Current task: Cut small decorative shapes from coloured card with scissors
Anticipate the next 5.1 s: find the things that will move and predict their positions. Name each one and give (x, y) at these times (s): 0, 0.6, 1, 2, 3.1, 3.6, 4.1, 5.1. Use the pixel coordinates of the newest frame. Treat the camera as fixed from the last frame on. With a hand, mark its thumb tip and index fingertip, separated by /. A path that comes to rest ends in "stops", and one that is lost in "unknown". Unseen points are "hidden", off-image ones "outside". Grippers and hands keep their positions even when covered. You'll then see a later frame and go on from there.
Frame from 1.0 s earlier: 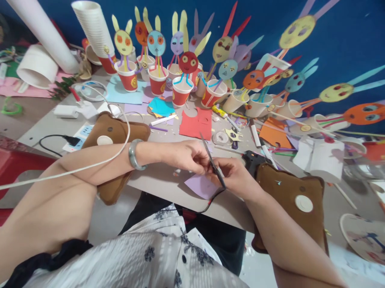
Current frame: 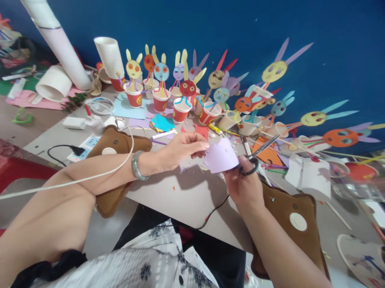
black-handled scissors: (255, 156) (248, 159) (261, 168) (255, 169) (212, 167) stops
lilac card sheet: (221, 156) (229, 159) (223, 165) (236, 169) (216, 127) (217, 136) (217, 135) (217, 133)
left hand: (210, 145)/(203, 149) (214, 155)/(206, 154) (214, 159)/(207, 158) (213, 171)/(207, 169) (215, 139)/(204, 142) (219, 147)/(205, 153) stops
right hand: (232, 156)/(220, 159) (223, 165)/(223, 162) (228, 166)/(223, 162) (212, 171)/(225, 163) (199, 181)/(201, 183) (199, 181)/(198, 181) (199, 178)/(199, 181) (202, 177)/(202, 182)

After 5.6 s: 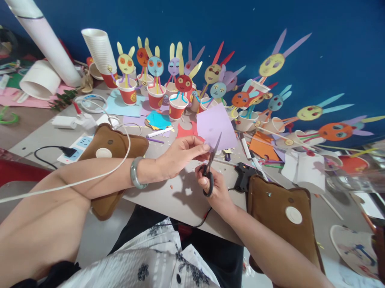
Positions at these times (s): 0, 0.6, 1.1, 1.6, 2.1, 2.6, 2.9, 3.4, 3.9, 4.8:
black-handled scissors: (210, 163) (212, 164) (213, 164) (214, 164) (215, 164) (217, 167) (218, 167) (219, 168) (219, 171) (218, 172)
lilac card sheet: (216, 129) (217, 127) (218, 126) (220, 125) (223, 124) (226, 125) (228, 125) (234, 125) (240, 133) (240, 148)
left hand: (216, 146)/(202, 151) (215, 145)/(202, 150) (215, 146)/(203, 149) (216, 146)/(203, 149) (214, 148)/(202, 148) (213, 148)/(202, 148) (213, 148)/(203, 148) (211, 149)/(204, 149) (209, 155)/(203, 154) (208, 162)/(200, 159)
right hand: (200, 177)/(202, 181) (201, 178)/(204, 181) (203, 180)/(208, 183) (206, 183)/(210, 185) (208, 186)/(213, 186) (211, 186)/(216, 186) (214, 188)/(218, 187) (216, 190)/(222, 188) (218, 194)/(223, 188) (218, 196)/(227, 190)

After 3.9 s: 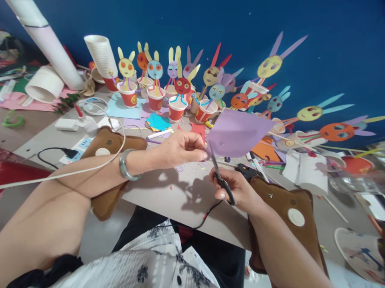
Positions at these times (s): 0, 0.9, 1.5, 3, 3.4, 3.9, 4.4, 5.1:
black-handled scissors: (218, 171) (217, 173) (220, 178) (254, 150) (226, 156) (240, 161) (232, 159) (234, 157)
lilac card sheet: (236, 134) (236, 148) (238, 156) (198, 162) stops
small lilac card cutout: hidden hidden hidden (204, 151) (206, 155) (210, 164) (208, 168) (207, 160)
left hand: (207, 156)/(201, 155) (206, 162)/(198, 159) (203, 168)/(197, 165) (206, 150)/(200, 151) (212, 155)/(201, 155) (216, 167)/(203, 166) (209, 168)/(204, 167) (209, 160)/(202, 161)
right hand: (216, 194)/(222, 189) (216, 196)/(226, 191) (217, 200)/(232, 192) (227, 153)/(233, 160) (203, 164)/(217, 165) (209, 165)/(220, 171) (204, 168)/(217, 173) (215, 167)/(218, 171)

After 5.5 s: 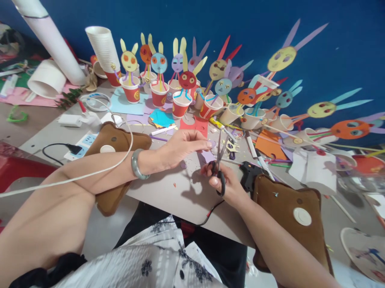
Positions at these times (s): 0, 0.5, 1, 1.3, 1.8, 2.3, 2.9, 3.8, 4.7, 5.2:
right hand: (209, 178)/(208, 176) (208, 178)/(206, 180) (207, 178)/(207, 181) (205, 177)/(207, 181) (204, 177)/(206, 180) (203, 176)/(205, 179) (202, 175)/(205, 179) (203, 174)/(207, 180) (206, 179)/(210, 182) (208, 180)/(211, 183)

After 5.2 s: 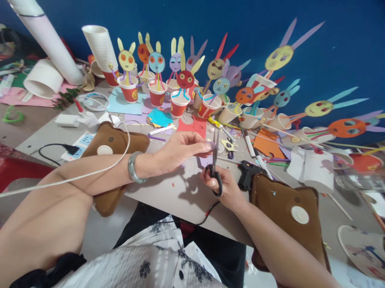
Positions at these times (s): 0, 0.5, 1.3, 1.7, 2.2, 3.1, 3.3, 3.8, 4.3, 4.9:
black-handled scissors: (215, 162) (215, 163) (215, 164) (216, 164) (242, 158) (228, 159) (223, 162) (230, 157) (233, 157) (226, 160)
small lilac card cutout: (213, 146) (213, 147) (211, 148) (211, 148) (213, 161) (208, 170) (209, 172) (210, 169) (212, 163) (211, 169)
left hand: (213, 145)/(205, 149) (214, 146)/(204, 150) (210, 147)/(200, 151) (210, 148)/(201, 149) (216, 155)/(208, 158) (219, 165)/(210, 168) (208, 172)/(205, 172) (210, 167)/(208, 168) (215, 162)/(210, 164) (207, 172)/(205, 171)
right hand: (206, 180)/(209, 182) (207, 181)/(209, 183) (209, 186)/(213, 185) (208, 185)/(212, 185) (215, 168)/(214, 164) (206, 173)/(211, 172) (202, 179)/(207, 176) (209, 170)/(212, 171) (210, 167)/(214, 167) (203, 175)/(210, 172)

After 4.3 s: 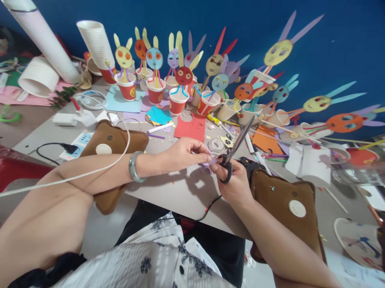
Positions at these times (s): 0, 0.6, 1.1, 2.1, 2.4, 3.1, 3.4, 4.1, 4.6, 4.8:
black-handled scissors: (232, 154) (225, 156) (233, 155) (230, 156) (224, 158) (225, 157) (215, 159) stops
small lilac card cutout: (212, 160) (211, 165) (214, 160) (211, 164) (208, 167) (208, 141) (211, 143) stops
left hand: (214, 158)/(210, 160) (206, 168)/(205, 167) (212, 161)/(209, 160) (211, 167)/(211, 163) (205, 168)/(206, 166) (214, 138)/(202, 142) (215, 141)/(202, 145) stops
right hand: (210, 164)/(213, 164) (203, 172)/(210, 169) (212, 164)/(215, 161) (208, 166)/(214, 169) (203, 172)/(211, 171) (218, 174)/(209, 172) (211, 176)/(206, 177) (208, 175)/(206, 178) stops

